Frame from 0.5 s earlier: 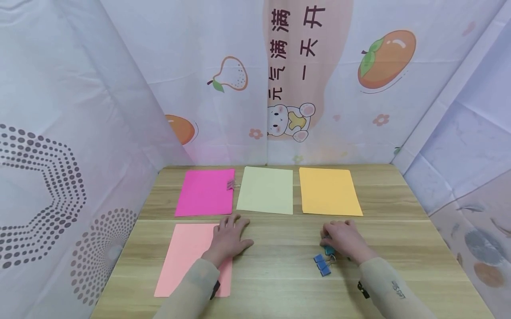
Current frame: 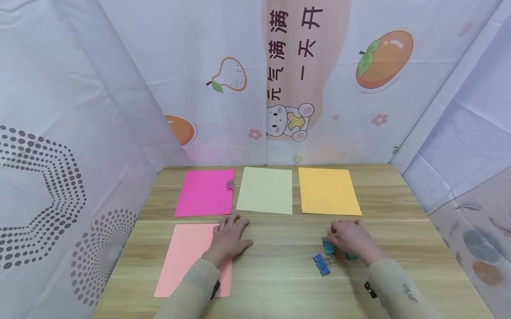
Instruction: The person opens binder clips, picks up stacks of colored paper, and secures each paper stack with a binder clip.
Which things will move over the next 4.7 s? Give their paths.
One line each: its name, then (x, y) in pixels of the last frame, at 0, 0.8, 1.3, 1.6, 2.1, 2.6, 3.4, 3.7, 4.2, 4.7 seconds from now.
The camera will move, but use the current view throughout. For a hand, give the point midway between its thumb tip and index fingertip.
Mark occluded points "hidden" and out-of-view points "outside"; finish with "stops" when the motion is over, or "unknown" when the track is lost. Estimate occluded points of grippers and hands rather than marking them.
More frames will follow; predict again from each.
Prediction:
right hand: (329, 241) (337, 246) (337, 248) (336, 247) (334, 245) (332, 241) (331, 242) (330, 242) (328, 241) (326, 239)

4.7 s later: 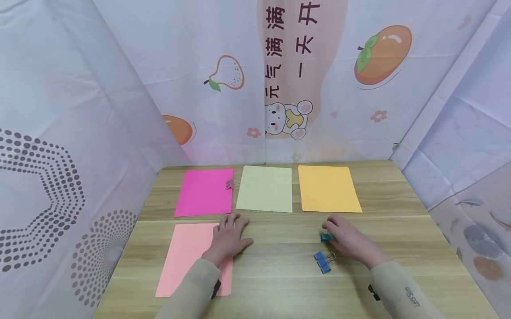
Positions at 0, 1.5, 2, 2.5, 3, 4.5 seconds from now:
teal binder clip: (327, 237) (328, 238) (328, 237) (326, 232) (323, 230) (319, 221)
right hand: (326, 236) (330, 242) (330, 240) (329, 236) (329, 233) (327, 224)

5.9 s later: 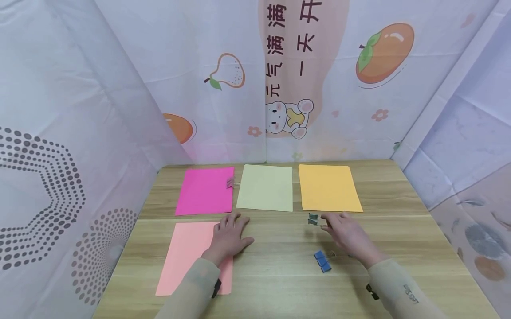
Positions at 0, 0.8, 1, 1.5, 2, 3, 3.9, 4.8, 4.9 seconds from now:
pale green paper stack: (266, 187) (266, 187) (266, 187) (266, 187) (266, 188) (270, 193) (268, 198) stops
left hand: (248, 230) (252, 211) (253, 212) (251, 207) (250, 201) (248, 208) (241, 210) (235, 214) (236, 213)

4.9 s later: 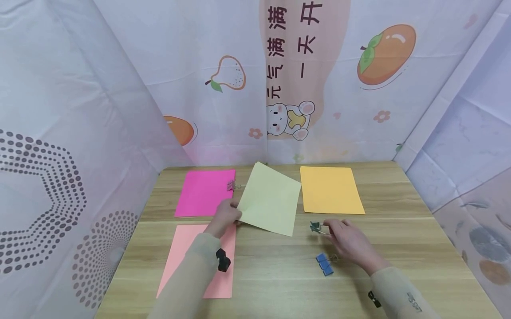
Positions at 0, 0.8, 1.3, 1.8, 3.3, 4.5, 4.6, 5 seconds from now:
teal binder clip: (316, 228) (316, 223) (316, 219) stops
pale green paper stack: (270, 199) (264, 195) (268, 202) (270, 205) (274, 215) stops
left hand: (237, 215) (236, 219) (240, 225) (242, 227) (244, 230) stops
right hand: (325, 232) (324, 228) (324, 225) stops

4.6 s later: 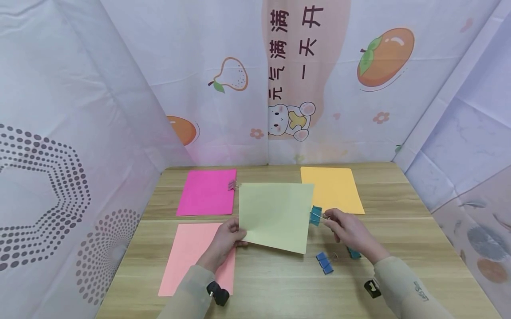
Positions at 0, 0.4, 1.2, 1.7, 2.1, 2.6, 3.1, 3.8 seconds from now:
teal binder clip: (316, 215) (315, 215) (313, 216) (311, 219) (310, 221) (310, 217) (308, 209) (301, 209)

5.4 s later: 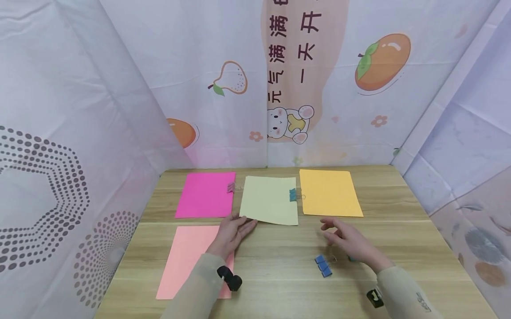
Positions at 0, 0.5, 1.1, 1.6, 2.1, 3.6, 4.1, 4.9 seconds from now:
left hand: (241, 217) (248, 225) (254, 225) (256, 235) (259, 246) (266, 248) stops
right hand: (322, 229) (324, 229) (327, 228) (329, 229) (331, 233) (325, 255) (325, 262) (326, 266)

